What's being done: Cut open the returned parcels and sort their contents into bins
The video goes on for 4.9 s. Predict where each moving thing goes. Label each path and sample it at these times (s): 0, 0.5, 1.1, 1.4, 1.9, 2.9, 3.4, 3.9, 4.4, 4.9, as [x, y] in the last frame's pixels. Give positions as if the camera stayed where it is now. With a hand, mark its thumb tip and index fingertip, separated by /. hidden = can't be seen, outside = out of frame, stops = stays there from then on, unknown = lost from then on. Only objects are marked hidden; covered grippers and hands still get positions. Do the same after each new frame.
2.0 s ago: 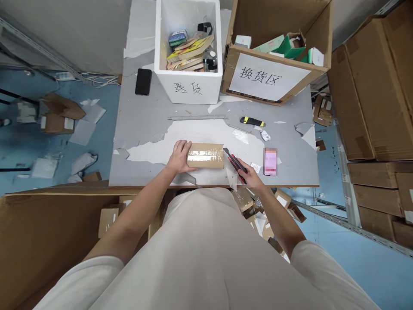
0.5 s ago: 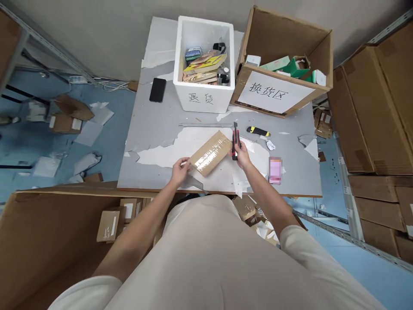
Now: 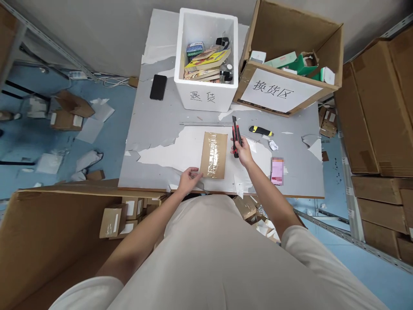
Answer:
taped cardboard parcel: [214, 155] [213, 155] [207, 158] [211, 158] [210, 159] [204, 156] [211, 164] [212, 157] [212, 158] [210, 163]
red and black utility knife: [236, 138] [231, 177] [240, 153] [240, 168] [242, 170] [234, 162] [241, 159] [239, 168] stops
left hand: [202, 171]/[199, 168] [210, 135]/[211, 133] [191, 164]/[186, 149] [203, 173]/[197, 147] [204, 172]/[198, 147] unknown
right hand: [235, 142]/[235, 138] [230, 179]/[232, 177] [239, 159]/[240, 152] [241, 174]/[243, 162] [245, 177]/[241, 164] [227, 170]/[233, 164] [237, 162]/[240, 162] [232, 176]/[237, 169] [233, 170]/[238, 167] [237, 171]/[239, 168]

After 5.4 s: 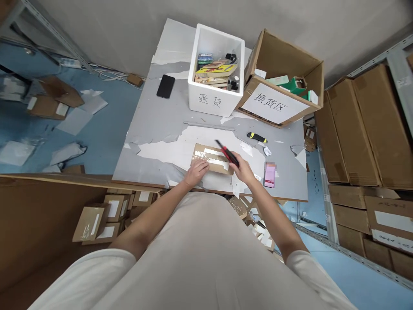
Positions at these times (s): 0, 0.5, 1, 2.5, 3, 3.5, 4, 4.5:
taped cardboard parcel: [210, 159] [211, 158] [212, 158] [219, 160] [220, 158] [215, 158] stops
red and black utility knife: [228, 154] [212, 155] [213, 156] [245, 176] [255, 184] [236, 171] [233, 149] [230, 174]
left hand: [207, 170]/[212, 169] [206, 170]/[211, 168] [206, 170]/[211, 168] [208, 171]/[211, 148] [212, 168]/[211, 146] [200, 147]/[200, 143] [201, 168]/[198, 170] [205, 140]/[204, 136]
right hand: [230, 164]/[230, 153] [218, 162]/[205, 155] [220, 161]/[205, 155] [245, 183]/[245, 172] [253, 188]/[252, 182] [237, 173]/[236, 170] [233, 152]/[233, 150] [231, 176]/[230, 173]

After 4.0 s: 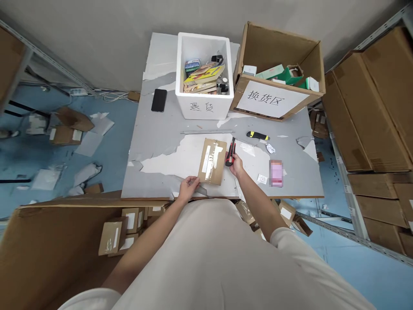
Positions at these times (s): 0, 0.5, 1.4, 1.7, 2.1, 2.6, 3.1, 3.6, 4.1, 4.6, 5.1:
red and black utility knife: [230, 153] [231, 179] [242, 159] [242, 174] [241, 175] [240, 184] [245, 170] [240, 172] [240, 181] stops
white foam wrapping sheet: hidden hidden hidden hidden hidden hidden hidden [208, 163] [208, 163] [208, 163] [197, 161]
left hand: [199, 178]/[198, 180] [201, 148]/[200, 143] [194, 168]/[192, 154] [206, 175]/[202, 151] [207, 176]/[203, 151] [208, 174]/[202, 150] [207, 172]/[201, 152] [199, 173]/[200, 171] [205, 181]/[202, 179] [201, 169]/[198, 166] [197, 170]/[189, 153]
right hand: [231, 156]/[231, 153] [232, 181]/[231, 178] [242, 165]/[242, 160] [242, 180]/[245, 168] [241, 179]/[242, 167] [240, 190]/[237, 178] [246, 176]/[246, 169] [242, 162]/[248, 152] [225, 142]/[223, 139] [231, 167]/[229, 172] [213, 158]/[209, 151]

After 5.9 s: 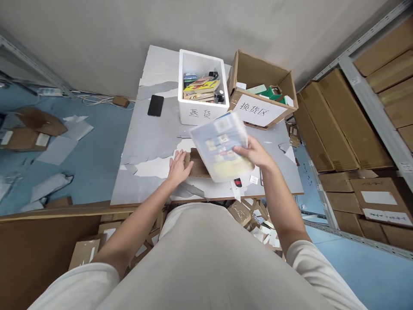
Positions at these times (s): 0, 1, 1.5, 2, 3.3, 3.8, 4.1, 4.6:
taped cardboard parcel: [197, 164] [219, 165] [236, 166] stops
yellow and blue book: [223, 148] [208, 172] [207, 176] [217, 155] [215, 160] [206, 156] [211, 157] [217, 167]
white foam wrapping sheet: [221, 146] [207, 169] [190, 161] [142, 166] [137, 167] stops
left hand: [194, 161]/[188, 151] [187, 162]/[194, 163] [161, 151]/[168, 152] [173, 170]/[175, 165] [190, 179]/[193, 170] [179, 172]/[197, 167] [186, 175]/[188, 169] [195, 179]/[200, 177]
right hand: [234, 148]/[230, 139] [231, 159]/[222, 163] [218, 169]/[216, 155] [232, 161]/[230, 152] [250, 135]/[238, 130] [231, 135]/[228, 138] [236, 128]/[230, 128] [235, 133]/[228, 121]

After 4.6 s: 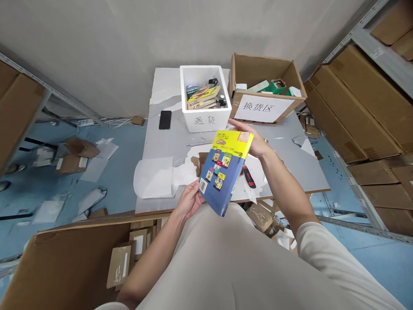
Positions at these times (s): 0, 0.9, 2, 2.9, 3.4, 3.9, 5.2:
taped cardboard parcel: [201, 162] [201, 162] [201, 162] [225, 161] [336, 208] [302, 242] hidden
yellow and blue book: [225, 170] [220, 161] [203, 91] stops
taped cardboard parcel: [119, 266] [119, 266] [119, 266] hidden hidden hidden [106, 278]
left hand: [202, 183]/[207, 181] [196, 178]/[201, 177] [188, 183]/[176, 175] [204, 182]/[204, 180] [291, 228]/[288, 208] [290, 230]/[286, 228] [120, 282]/[107, 292]
right hand: [234, 135]/[227, 124] [235, 127]/[230, 130] [223, 105]/[225, 98] [233, 176]/[233, 173] unknown

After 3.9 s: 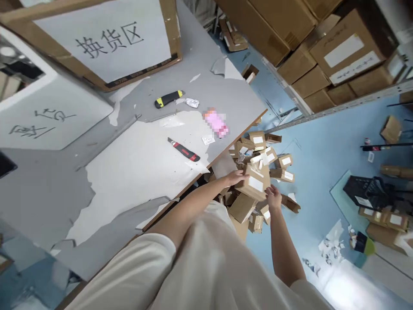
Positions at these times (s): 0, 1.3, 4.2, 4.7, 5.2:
taped cardboard parcel: hidden outside [46, 195] [54, 186] [54, 186]
left hand: [244, 177]/[242, 174] [146, 299]/[142, 309] [4, 252]/[34, 234] [102, 307]/[112, 288] [165, 253]/[169, 249]
right hand: [267, 189]/[268, 184] [132, 268]/[133, 264] outside/[4, 174] outside [145, 248]/[142, 246]

